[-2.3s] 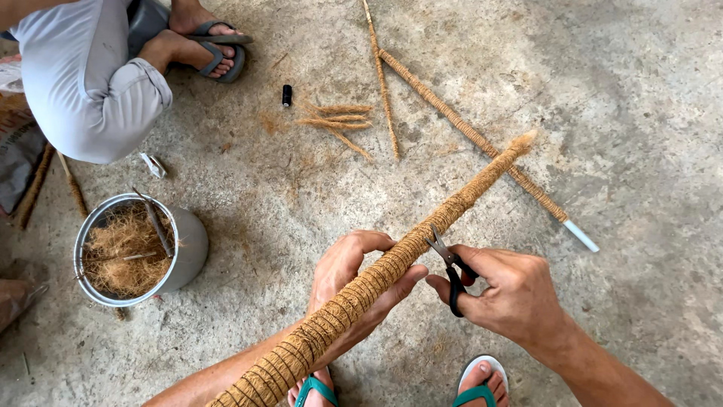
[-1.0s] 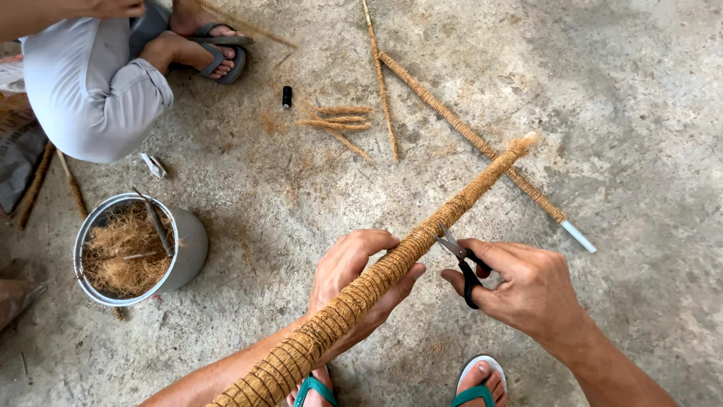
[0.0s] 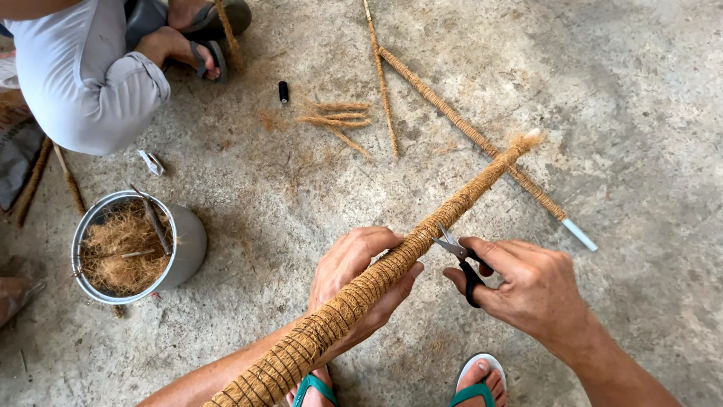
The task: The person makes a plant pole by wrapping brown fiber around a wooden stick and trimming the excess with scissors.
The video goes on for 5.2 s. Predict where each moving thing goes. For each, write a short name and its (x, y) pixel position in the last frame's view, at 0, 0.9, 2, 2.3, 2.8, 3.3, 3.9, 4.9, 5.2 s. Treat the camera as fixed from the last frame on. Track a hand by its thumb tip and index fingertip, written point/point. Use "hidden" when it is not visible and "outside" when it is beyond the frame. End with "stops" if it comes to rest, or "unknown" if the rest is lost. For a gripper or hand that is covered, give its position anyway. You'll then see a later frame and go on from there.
right hand: (453, 276)/(466, 243) (446, 275)/(455, 244) (446, 260)/(456, 236) (446, 260)/(455, 238) (449, 261)/(458, 240) (441, 267)/(454, 236) (449, 271)/(464, 233) (448, 286)/(466, 246) (447, 270)/(456, 251)

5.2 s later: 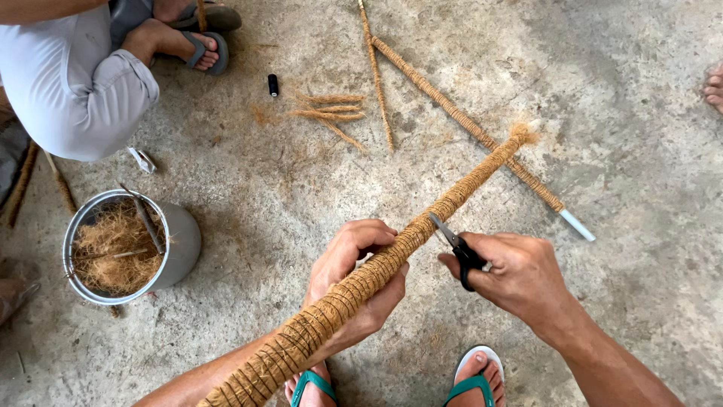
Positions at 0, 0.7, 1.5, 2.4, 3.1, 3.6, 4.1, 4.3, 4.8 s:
thick brown fiber-wrapped pole: (385, 261) (386, 263) (385, 263) (383, 265) (395, 271) (396, 272) stops
left hand: (404, 267)/(390, 237) (405, 269)/(389, 238) (403, 268)/(389, 237) (412, 281)/(391, 242) (413, 284)/(400, 250) (410, 286)/(399, 260) (407, 286)/(401, 260) (407, 286)/(402, 258) (403, 291)/(404, 261)
right hand: (443, 264)/(452, 245) (439, 266)/(451, 234) (441, 263)/(450, 239) (443, 279)/(456, 243) (440, 284)/(453, 261) (438, 291)/(452, 254) (441, 287)/(461, 264) (446, 280)/(459, 270) (446, 288)/(458, 257)

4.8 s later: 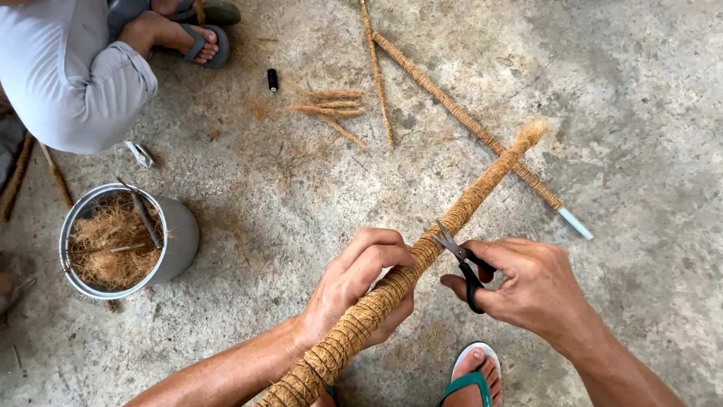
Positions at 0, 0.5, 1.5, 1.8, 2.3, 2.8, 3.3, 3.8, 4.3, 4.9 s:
thick brown fiber-wrapped pole: (404, 275) (405, 275) (393, 268) (392, 266) (389, 263) (387, 264) (388, 265) (394, 270) (403, 275) (400, 276)
left hand: (408, 289)/(410, 260) (408, 288)/(408, 258) (411, 277)/(400, 248) (410, 275)/(396, 246) (410, 273)/(395, 243) (409, 272)/(394, 242) (405, 273)/(394, 245) (403, 279)/(398, 253) (406, 290)/(407, 264) (404, 286)/(406, 261)
right hand: (448, 287)/(461, 255) (448, 288)/(463, 254) (440, 277)/(453, 247) (441, 276)/(453, 248) (440, 273)/(455, 238) (435, 260)/(452, 241) (445, 275)/(455, 252) (453, 285)/(472, 268) (449, 284)/(470, 270) (450, 292)/(465, 256)

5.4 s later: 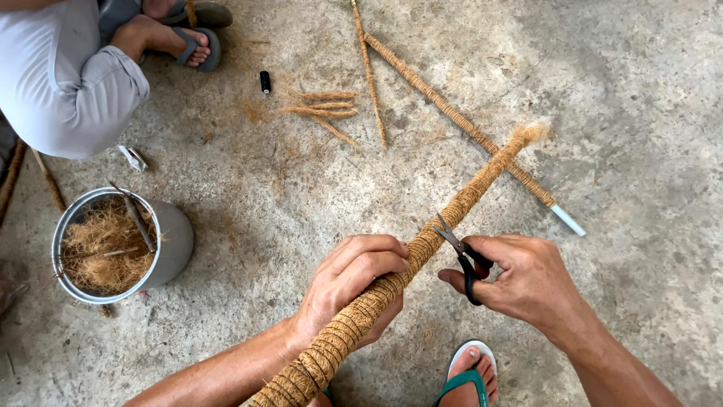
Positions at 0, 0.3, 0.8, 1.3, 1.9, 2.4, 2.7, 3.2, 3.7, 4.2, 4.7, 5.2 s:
thick brown fiber-wrapped pole: (396, 277) (397, 276) (388, 269) (391, 269) (390, 269) (388, 268) (386, 267) (384, 266) (373, 251) (375, 250) (378, 251) (372, 256)
black-handled scissors: (464, 253) (469, 254) (481, 243) (464, 242) (463, 243) (465, 242) (467, 239) (463, 238) (470, 230) (451, 228) stops
left hand: (401, 290)/(403, 265) (399, 287)/(403, 263) (396, 282)/(395, 255) (395, 283)/(394, 256) (397, 282)/(394, 255) (395, 278)/(391, 253) (393, 277)/(389, 252) (393, 276)/(389, 251) (394, 255)/(380, 227) (403, 256)/(385, 227) (407, 256)/(386, 230) (411, 255)/(390, 228)
right hand: (444, 284)/(462, 263) (445, 283)/(463, 264) (454, 273)/(476, 235) (441, 269)/(460, 245) (443, 272)/(458, 239) (446, 269)/(462, 238) (452, 253)/(463, 236) (443, 256)/(461, 238) (442, 249)/(462, 223) (429, 253)/(452, 222) (427, 256)/(451, 222) (431, 252)/(450, 235)

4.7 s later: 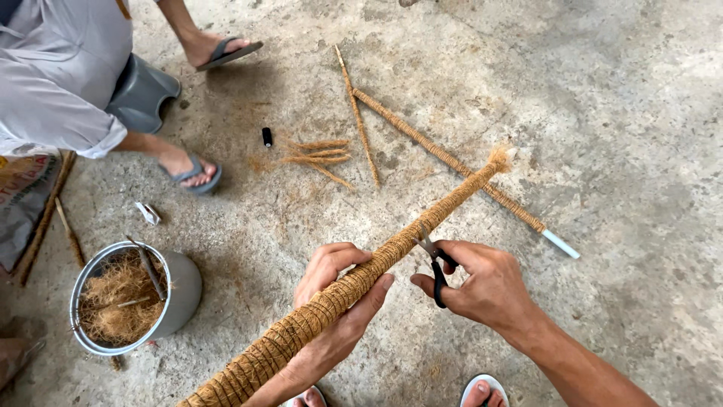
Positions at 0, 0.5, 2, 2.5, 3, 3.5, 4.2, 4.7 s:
thick brown fiber-wrapped pole: (361, 277) (356, 281) (527, 139) (585, 170) (611, 144) (583, 119) (538, 128) (536, 142)
black-handled scissors: (435, 258) (437, 257) (511, 230) (564, 228) (627, 246) (587, 270) (539, 231) (514, 229)
left hand: (389, 280)/(368, 256) (392, 279)/(371, 255) (542, 164)/(508, 121) (550, 213)/(561, 176) (555, 199)/(566, 188) (550, 196)/(533, 166) (533, 203)/(512, 160) (540, 228)/(523, 197)
right hand: (414, 282)/(433, 248) (418, 278)/(435, 261) (475, 239)/(491, 209) (512, 234)/(532, 207) (569, 249)/(590, 215) (562, 306)/(532, 260) (492, 238)/(537, 200) (486, 235)/(518, 209)

